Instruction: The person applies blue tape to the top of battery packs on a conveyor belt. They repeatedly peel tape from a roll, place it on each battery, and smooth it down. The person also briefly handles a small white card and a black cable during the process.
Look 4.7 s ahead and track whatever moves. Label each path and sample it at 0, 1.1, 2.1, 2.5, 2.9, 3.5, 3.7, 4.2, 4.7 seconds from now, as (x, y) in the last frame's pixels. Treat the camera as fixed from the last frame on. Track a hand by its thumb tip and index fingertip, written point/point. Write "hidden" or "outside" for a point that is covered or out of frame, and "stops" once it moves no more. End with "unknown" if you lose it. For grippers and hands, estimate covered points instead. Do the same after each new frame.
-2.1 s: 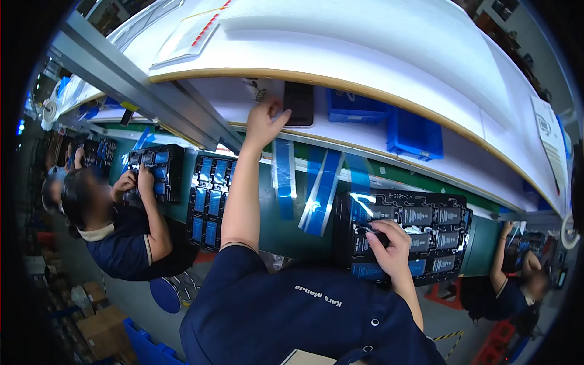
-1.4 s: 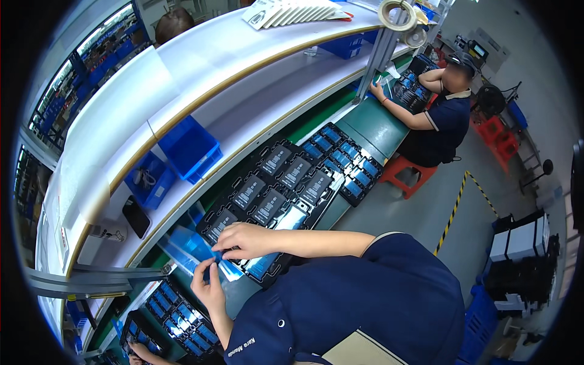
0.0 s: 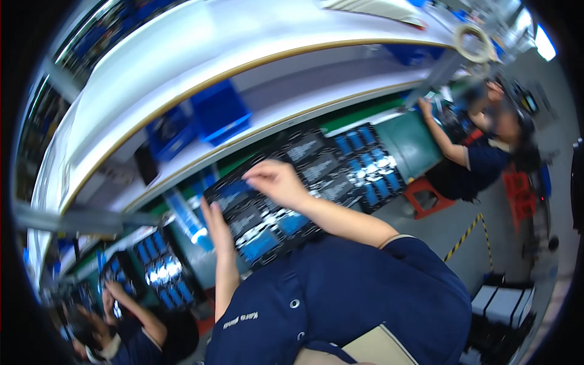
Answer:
blue film piece: (233, 188) (245, 214) (247, 221) (250, 219) (250, 220) (251, 220) (250, 221) stops
left hand: (212, 203)/(204, 196) (229, 220)/(215, 199) (234, 235)/(212, 201) (233, 233)/(215, 200) (234, 233)/(216, 201) (234, 232)/(216, 201) (234, 232)/(216, 201) (235, 232)/(215, 201) (243, 230)/(215, 202)
right hand: (252, 181)/(247, 176) (260, 203)/(256, 194) (260, 213)/(257, 204) stops

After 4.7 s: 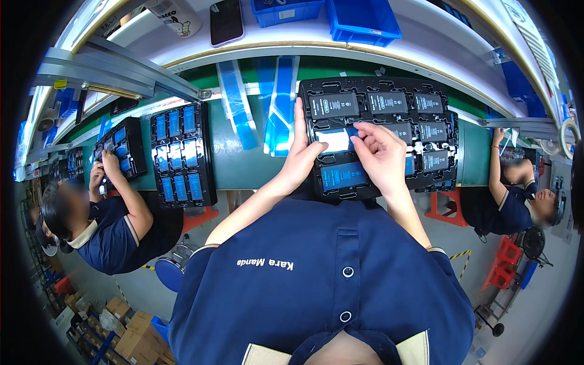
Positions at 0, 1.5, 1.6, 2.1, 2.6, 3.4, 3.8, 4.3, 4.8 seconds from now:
blue film piece: hidden (285, 130) (285, 131) (336, 103) (335, 109) stops
clear backing strip with blue films: (266, 81) (265, 122) (263, 117) (251, 92) (263, 103) (262, 103) (264, 102) (291, 86) (297, 115)
left hand: (323, 146)/(300, 98) (299, 137)/(290, 108) (302, 141)/(289, 108) (293, 91)/(286, 89) (301, 102)/(295, 87) (306, 105)/(295, 86) (318, 116)/(296, 86) (298, 114)/(305, 95) (316, 130)/(319, 118)
right hand: (356, 141)/(358, 123) (302, 136)/(295, 124) (305, 134)/(300, 125) (353, 93)/(354, 80) (350, 102)/(352, 89) (348, 103)/(350, 93) (345, 105)/(346, 93) (338, 109)/(340, 79) (329, 129)/(323, 113)

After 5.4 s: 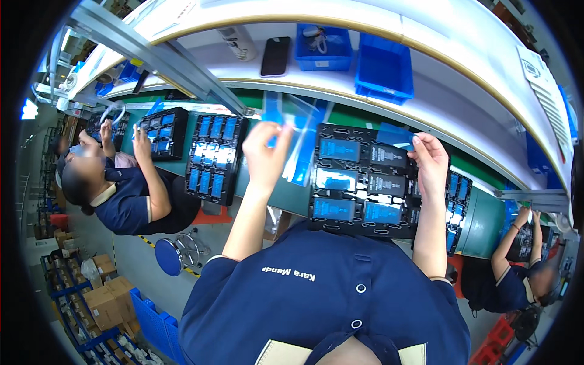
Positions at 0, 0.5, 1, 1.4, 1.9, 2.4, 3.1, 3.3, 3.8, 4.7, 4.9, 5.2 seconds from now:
blue film piece: (395, 137) (385, 156) (384, 158) (384, 159) (383, 159) (382, 159) (382, 159) (382, 158) (381, 158) (387, 153) stops
blue film piece: hidden hidden hidden hidden hidden hidden hidden hidden hidden (366, 200) (364, 211) (331, 235)
clear backing strip with blue films: (294, 114) (323, 107) (325, 107) (325, 107) (326, 107) (326, 107) (325, 108) (325, 107) (324, 106) (355, 176) (355, 192) (333, 205)
left hand: (293, 128)/(283, 135) (336, 123)/(334, 119) (336, 124)/(334, 120) (336, 124)/(333, 120) (335, 124)/(333, 120) (335, 124)/(333, 120) (335, 123)/(333, 119) (335, 124)/(333, 120) (338, 124)/(334, 118) (361, 200)/(369, 191) (358, 213)/(362, 206) (333, 217)/(332, 225)
right hand: (414, 139)/(414, 135) (400, 154)/(404, 144) (400, 158)/(403, 149) stops

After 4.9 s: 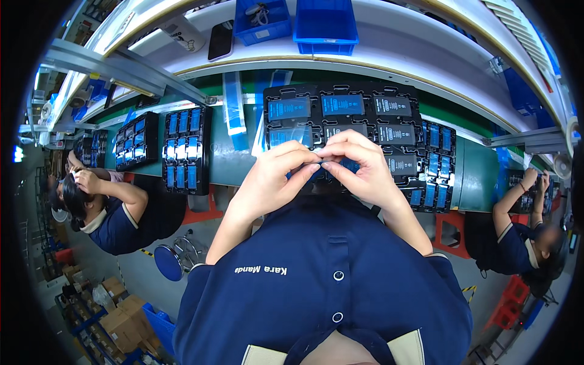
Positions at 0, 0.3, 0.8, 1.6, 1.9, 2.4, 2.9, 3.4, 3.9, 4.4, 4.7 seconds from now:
blue film piece: (319, 166) (291, 200) (294, 170) (325, 146) (351, 132) (347, 136) (346, 139) (345, 138) (345, 137) (342, 137) (333, 135)
clear backing strip with blue films: (306, 146) (287, 166) (238, 210) hidden hidden hidden hidden hidden hidden hidden hidden
left hand: (314, 168)/(316, 160) (290, 179)/(293, 188) (225, 211)/(230, 217) (215, 199)/(216, 202) (248, 164)/(241, 156) (334, 164)/(315, 119) (333, 167)/(316, 122) (334, 174)/(327, 136) (334, 180)/(331, 150) (337, 180)/(336, 144) (334, 177)/(329, 148)
right hand: (328, 164)/(322, 153) (303, 188)/(297, 184) (318, 162)/(314, 157) (348, 145)/(349, 134) (373, 134)/(375, 123) (363, 134)/(366, 123) (363, 137)/(366, 127) (362, 136)/(364, 126) (362, 135)/(364, 126) (359, 135)/(360, 124) (345, 157)/(339, 144)

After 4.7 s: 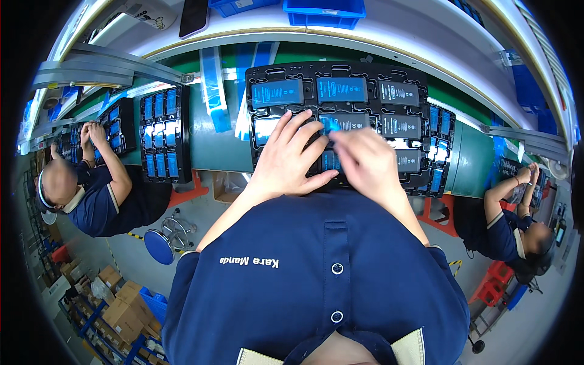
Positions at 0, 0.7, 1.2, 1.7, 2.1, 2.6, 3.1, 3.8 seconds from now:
blue film piece: (330, 126) (345, 125) stops
clear backing strip with blue films: hidden hidden hidden hidden hidden hidden (258, 81) (281, 95)
left hand: (329, 170)/(324, 139) (327, 160)/(313, 117) (326, 160)/(312, 119) (326, 160)/(312, 122) (328, 161)/(322, 126) (232, 111)/(231, 105) (258, 122)/(255, 109) (295, 143)/(303, 137)
right hand: (343, 150)/(337, 137) (365, 122)/(371, 110) (361, 124)/(366, 114) (362, 123)/(365, 113) (360, 123)/(364, 115) (363, 130)/(359, 113) (368, 123)/(366, 116) (318, 133)/(311, 123)

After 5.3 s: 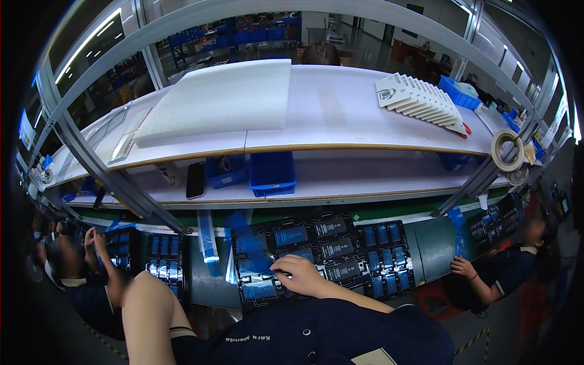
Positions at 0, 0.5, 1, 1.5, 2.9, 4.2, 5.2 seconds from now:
blue film piece: hidden (287, 245) (302, 243) (304, 250) (329, 227) stops
clear backing strip with blue films: (248, 239) (260, 235) (263, 228) (287, 224) (280, 222) (282, 224) (282, 234)
right hand: (277, 274)/(273, 268) (297, 253)/(291, 243) (315, 246)/(314, 240) (327, 246)/(324, 242) (341, 223)/(344, 217) (338, 225)/(340, 218) (320, 257)/(320, 252)

